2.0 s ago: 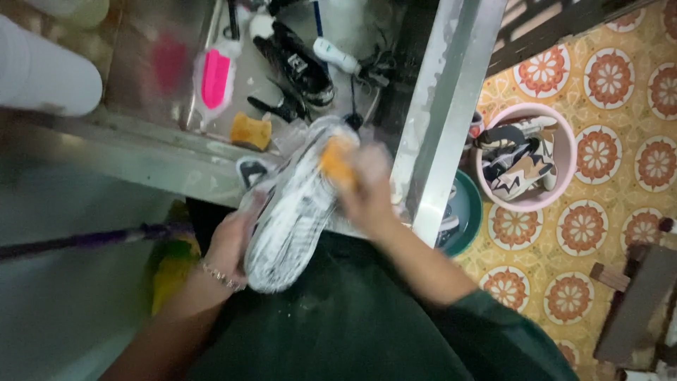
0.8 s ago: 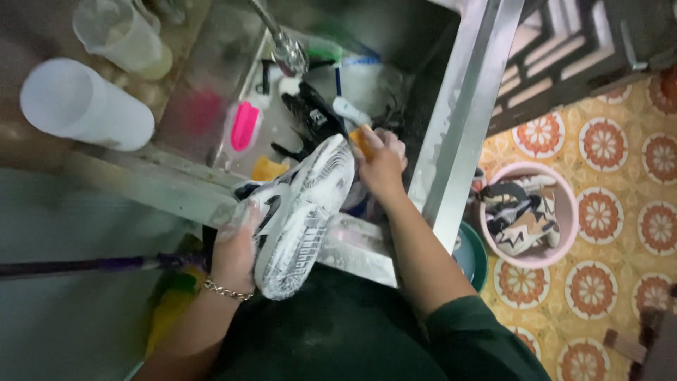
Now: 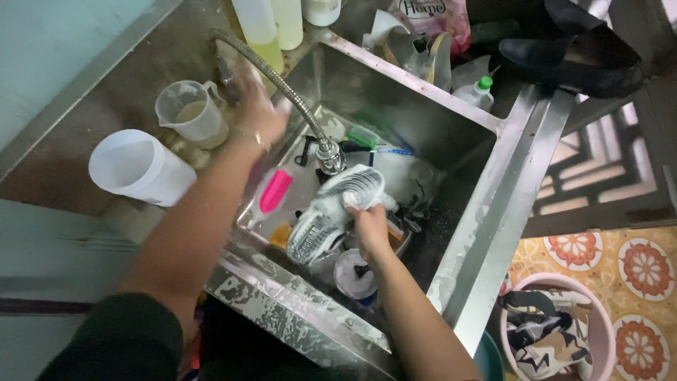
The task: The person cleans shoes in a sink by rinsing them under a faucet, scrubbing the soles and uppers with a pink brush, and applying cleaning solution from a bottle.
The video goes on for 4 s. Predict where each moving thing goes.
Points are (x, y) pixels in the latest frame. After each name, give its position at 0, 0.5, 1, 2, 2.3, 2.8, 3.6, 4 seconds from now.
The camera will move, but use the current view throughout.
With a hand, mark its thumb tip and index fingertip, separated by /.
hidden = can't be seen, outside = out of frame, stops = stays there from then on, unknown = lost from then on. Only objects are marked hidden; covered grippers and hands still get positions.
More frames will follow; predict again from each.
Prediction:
black and white sneaker: (333, 214) (323, 222) (318, 220) (344, 196) (366, 186) (385, 190) (356, 194) (348, 209)
metal faucet handle: (228, 74) (233, 94) stops
left hand: (285, 106)/(238, 53) (301, 186)/(296, 178) (262, 246)/(256, 246) (250, 236)/(247, 241) (252, 241)/(246, 245) (258, 237)/(254, 246) (338, 225)/(326, 204) (335, 232)/(317, 209)
right hand: (348, 206)/(351, 194) (329, 198)/(342, 199) (316, 197)/(328, 200) (382, 176)/(373, 177) (410, 179)/(398, 180) (435, 185)/(420, 185) (403, 161)/(385, 168) (353, 169)/(366, 186)

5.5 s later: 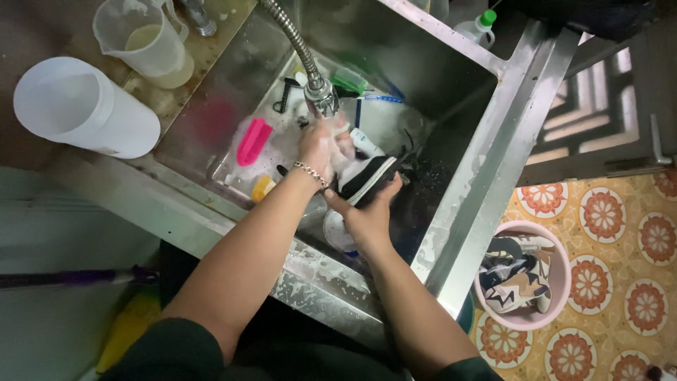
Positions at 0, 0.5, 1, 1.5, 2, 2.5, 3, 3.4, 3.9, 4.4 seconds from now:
black and white sneaker: (358, 180) (352, 165) (355, 159) (337, 146) (320, 153) (334, 150) (335, 123) (299, 87) (280, 140) (292, 247)
black handled brush: (306, 133) (306, 133) (306, 133) (306, 133) (306, 133) (306, 133) (299, 161) (295, 176) (327, 182) (379, 193)
left hand: (335, 116)/(338, 123) (320, 98)/(342, 97) (337, 109)/(337, 106) (281, 102)/(296, 98) (269, 138)/(274, 150) (293, 146)/(285, 146) (304, 145)/(291, 116) (275, 108)/(275, 101) (256, 147)/(258, 155) (268, 276)/(241, 240)
right hand: (320, 187)/(396, 168) (331, 165)/(388, 157) (335, 161)/(384, 152) (340, 128)/(360, 141) (350, 100)/(341, 127) (372, 84)/(358, 102) (396, 96)/(357, 91) (301, 172)/(305, 166) (302, 165)/(309, 145) (379, 204)/(391, 191)

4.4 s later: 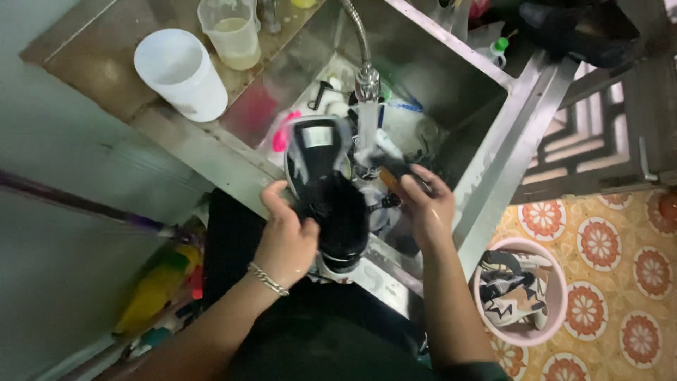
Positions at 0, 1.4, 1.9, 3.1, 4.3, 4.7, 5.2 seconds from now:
black and white sneaker: (328, 199) (338, 226) (341, 223) (359, 145) (371, 120) (375, 120) (378, 112)
black handled brush: (400, 171) (366, 227) (353, 215) hidden hidden hidden hidden
left hand: (306, 221)/(286, 190) (323, 255)/(322, 191) (317, 235)/(328, 182) (358, 106)/(358, 105) (357, 130)/(350, 115) (359, 118)/(353, 119) (369, 130)/(350, 111)
right hand: (401, 177)/(411, 169) (357, 252)/(354, 227) (345, 192)/(324, 202) (352, 152)/(376, 134) (361, 118)/(380, 122) (377, 117)/(388, 121) (377, 115)/(392, 119)

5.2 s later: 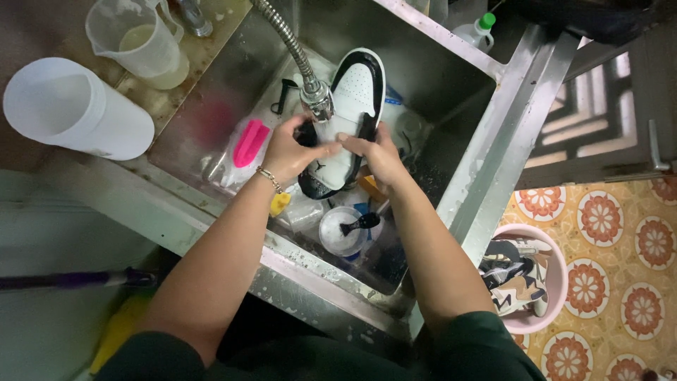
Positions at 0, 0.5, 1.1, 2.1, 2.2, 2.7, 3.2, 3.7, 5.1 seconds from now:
black and white sneaker: (343, 125) (333, 133) (341, 133) (367, 114) (374, 113) (383, 117) (353, 154) (348, 140) (509, 263)
left hand: (332, 149)/(311, 123) (317, 146)/(307, 124) (325, 146)/(318, 127) (322, 146)/(326, 148) (329, 146)/(333, 142) (315, 132)/(312, 115) (293, 130)/(301, 118) (315, 148)/(289, 104) unknown
right hand: (338, 135)/(361, 128) (314, 139)/(344, 134) (331, 134)/(349, 138) (352, 131)/(403, 112) (352, 131)/(408, 112) (363, 119)/(399, 136) (435, 148)/(364, 168) (403, 138)/(381, 159) (491, 348)/(503, 306)

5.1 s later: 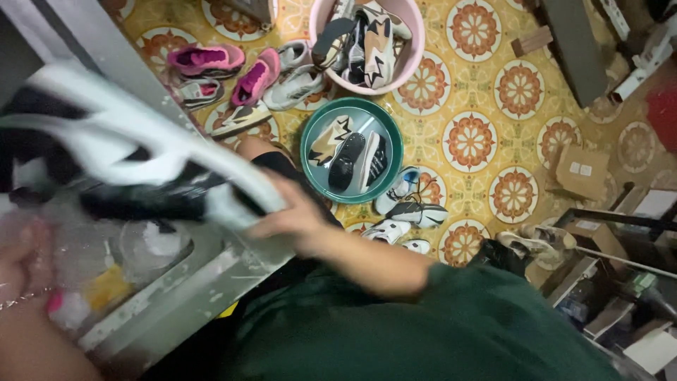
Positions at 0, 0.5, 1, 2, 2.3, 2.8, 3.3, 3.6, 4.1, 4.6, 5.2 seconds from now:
black and white sneaker: (137, 153) (383, 164) (355, 139) stops
black sneaker with beige sole: (66, 195) (66, 195) (66, 195) (66, 195) (118, 151) (99, 155) outside outside (3, 224) outside outside
right hand: (249, 227)/(226, 175) (396, 179)/(399, 180) (363, 134)/(365, 143) (35, 138)/(29, 133) (63, 161)/(90, 152) (75, 157)/(98, 153) outside outside outside outside (99, 178)/(98, 159)

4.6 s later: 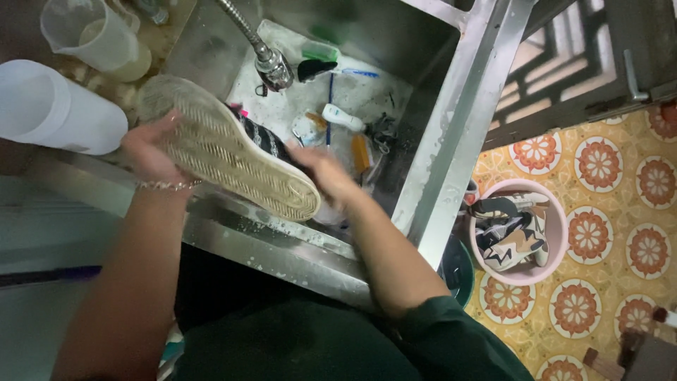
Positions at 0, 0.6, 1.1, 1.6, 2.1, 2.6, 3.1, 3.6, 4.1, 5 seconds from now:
black sneaker with beige sole: (231, 148) (174, 170) (161, 176) (136, 170) (193, 211) (206, 226) (255, 196) (256, 192) (260, 192) (261, 199)
pink scrub brush: (242, 112) (242, 112) (242, 112) (252, 117) (323, 207) (318, 200) (287, 191) (322, 141) (320, 139) (290, 167)
left hand: (182, 112)/(199, 123) (156, 152)/(155, 98) (155, 163)/(133, 130) (152, 132)/(174, 125) (130, 114)/(240, 129) (152, 107)/(237, 131) (232, 71)/(282, 105) (244, 86)/(285, 105) (248, 87)/(283, 105) (256, 95)/(289, 111)
right hand: (294, 141)/(283, 153) (344, 143)/(351, 133) (242, 140)/(222, 126) (265, 140)/(276, 140) (329, 210)/(342, 206) (313, 208)/(330, 200) (269, 205)/(289, 175) (292, 152)/(317, 138) (290, 155)/(313, 146) (278, 168)/(300, 152)

